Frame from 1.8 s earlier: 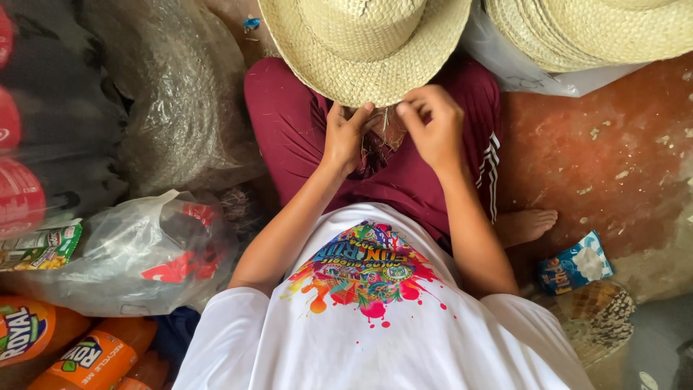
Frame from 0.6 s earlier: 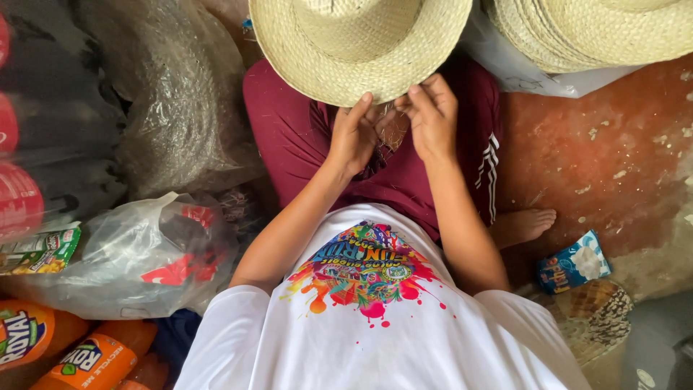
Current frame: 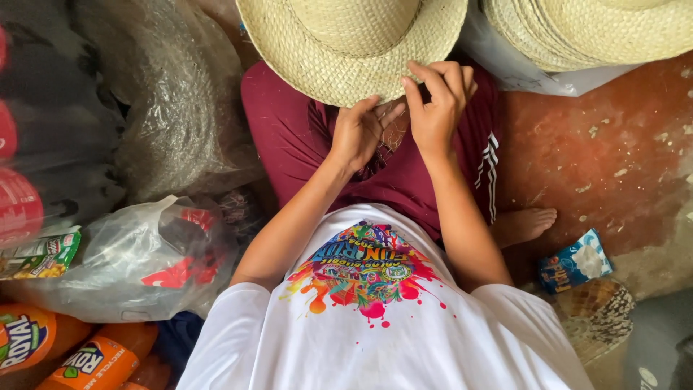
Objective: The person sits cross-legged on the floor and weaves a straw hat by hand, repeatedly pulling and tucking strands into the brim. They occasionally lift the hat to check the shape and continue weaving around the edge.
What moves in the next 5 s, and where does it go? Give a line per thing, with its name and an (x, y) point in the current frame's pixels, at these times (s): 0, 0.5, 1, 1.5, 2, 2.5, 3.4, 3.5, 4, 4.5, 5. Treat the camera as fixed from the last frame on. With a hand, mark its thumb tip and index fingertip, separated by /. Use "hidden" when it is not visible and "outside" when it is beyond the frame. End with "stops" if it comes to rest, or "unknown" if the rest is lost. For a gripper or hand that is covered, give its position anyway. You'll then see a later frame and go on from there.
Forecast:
woven straw hat: (352, 22) (358, 23) (357, 20) (356, 18) (362, 22) (354, 24) (362, 29) (366, 25) (351, 27) stops
left hand: (377, 96)/(377, 97) (376, 89)/(377, 99) (368, 89)/(368, 84) (367, 89)/(366, 83) (347, 88)/(343, 65) (374, 97)/(368, 83) (350, 99)/(345, 74) (343, 96)/(340, 71) (375, 96)/(371, 79) (373, 98)/(373, 100) (347, 101)/(351, 79)
right hand: (403, 74)/(407, 64) (397, 78)/(400, 82) (418, 103)/(424, 96) (399, 108)/(400, 115) (426, 77)/(429, 68) (396, 99)/(412, 77) (448, 68)/(447, 65) (435, 75)/(445, 54) (406, 98)/(438, 78) (410, 95)/(424, 80) (467, 15)/(472, 5)

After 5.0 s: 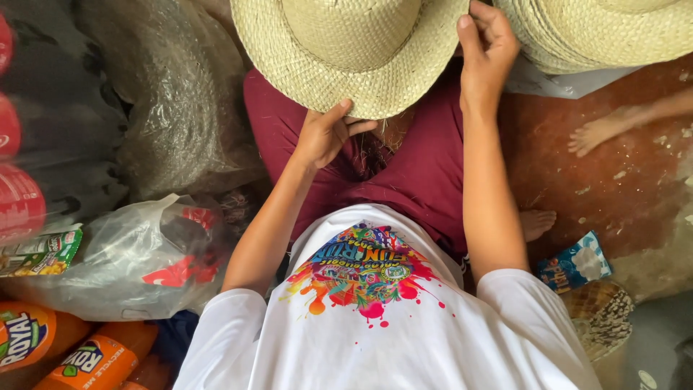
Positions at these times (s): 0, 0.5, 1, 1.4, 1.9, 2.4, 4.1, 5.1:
woven straw hat: (351, 30) (365, 24) (359, 18) (359, 18) (356, 18) (356, 18) (355, 14) hidden
left hand: (349, 102)/(352, 80) (373, 91)/(392, 79) (397, 81)/(396, 76) (403, 75)/(400, 69) (391, 85)/(383, 69) (388, 85)/(381, 70) (384, 86)/(375, 76) (385, 90)/(366, 45)
right hand: (467, 18)/(472, 7) (435, 68)/(439, 71) (425, 79)/(429, 72) (405, 91)/(403, 91) (447, 63)/(447, 57) (436, 81)/(431, 96) (392, 124)/(400, 129) unknown

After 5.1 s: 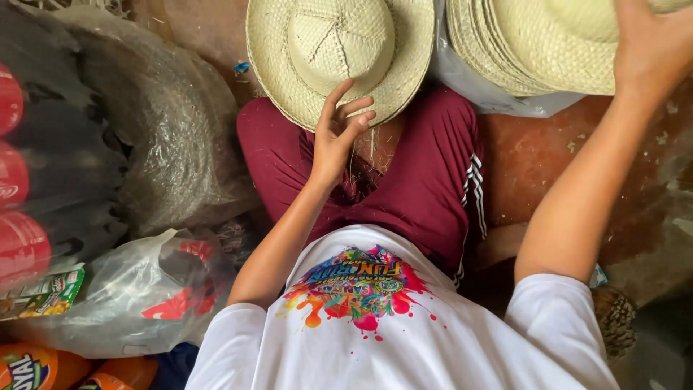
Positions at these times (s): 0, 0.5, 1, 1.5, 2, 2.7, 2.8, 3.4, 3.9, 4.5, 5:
woven straw hat: (340, 43) (340, 43) (340, 43) (342, 42) (339, 44) (332, 57) (329, 59) (305, 69) (318, 65) (321, 69) (334, 66)
left hand: (367, 118)/(347, 80) (368, 134)/(374, 117) (367, 129)/(368, 120) (359, 123)/(357, 123) (367, 158)/(365, 151) (303, 131)/(305, 112) (305, 131)/(304, 112) (282, 127)/(300, 112) (292, 122)/(305, 109) (276, 118)/(290, 104) (319, 113)/(312, 105)

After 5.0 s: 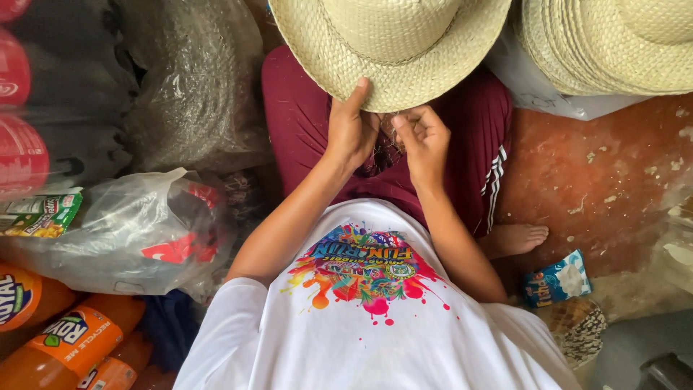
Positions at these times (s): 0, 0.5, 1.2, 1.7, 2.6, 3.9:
woven straw hat: (390, 24) (389, 24) (395, 21) (392, 24) (404, 26) (418, 25)
left hand: (362, 74)/(354, 65) (369, 77)/(363, 70) (359, 66)/(364, 55) (352, 69)/(362, 60) (360, 78)/(350, 59) (337, 57)/(326, 20)
right hand: (396, 118)/(397, 118) (398, 109)/(398, 114) (424, 104)/(418, 112) (435, 95)/(423, 106) (413, 103)/(412, 99) (463, 89)/(466, 67)

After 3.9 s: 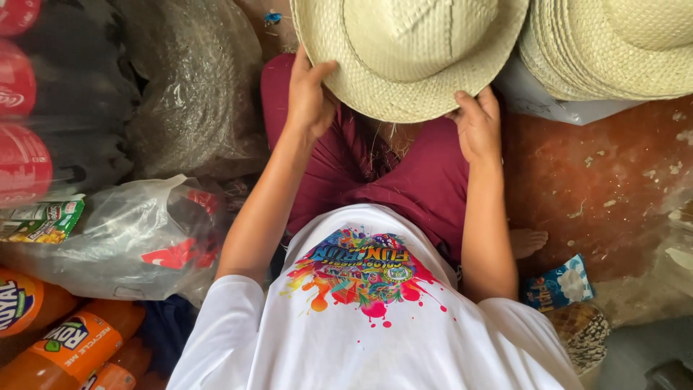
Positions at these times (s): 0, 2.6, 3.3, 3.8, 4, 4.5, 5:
woven straw hat: (412, 32) (670, 26) stops
woven straw hat: hidden (397, 22) (395, 18) (395, 19) (394, 19) (403, 15) (382, 29)
left hand: (333, 64)/(322, 29) (397, 101)/(399, 94) (398, 90)/(399, 93) (394, 93)/(396, 95) (396, 95)/(400, 94) (389, 125)/(394, 96) (369, 91)/(360, 81)

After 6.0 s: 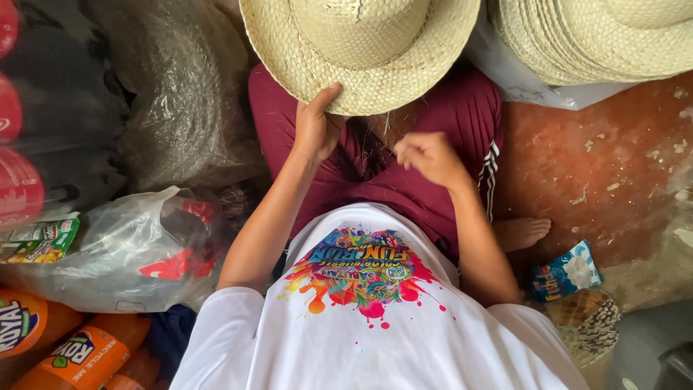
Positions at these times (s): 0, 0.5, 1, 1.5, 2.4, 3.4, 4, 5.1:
woven straw hat: (361, 27) (361, 29) (381, 36) (373, 32) (367, 24) (373, 27) (386, 38) (366, 43)
left hand: (336, 86)/(325, 71) (335, 87)/(323, 72) (315, 81)/(320, 64) (358, 99)/(350, 82) (374, 102)/(366, 88) (360, 101)/(361, 86) (349, 101)/(337, 83) (337, 114)/(343, 102)
right hand: (401, 148)/(399, 156) (414, 110)/(412, 117) (437, 97)/(442, 84) (431, 100)/(432, 90) (397, 116)/(400, 114) (399, 115)/(408, 98) (474, 79)/(481, 58) (471, 82)/(474, 64)

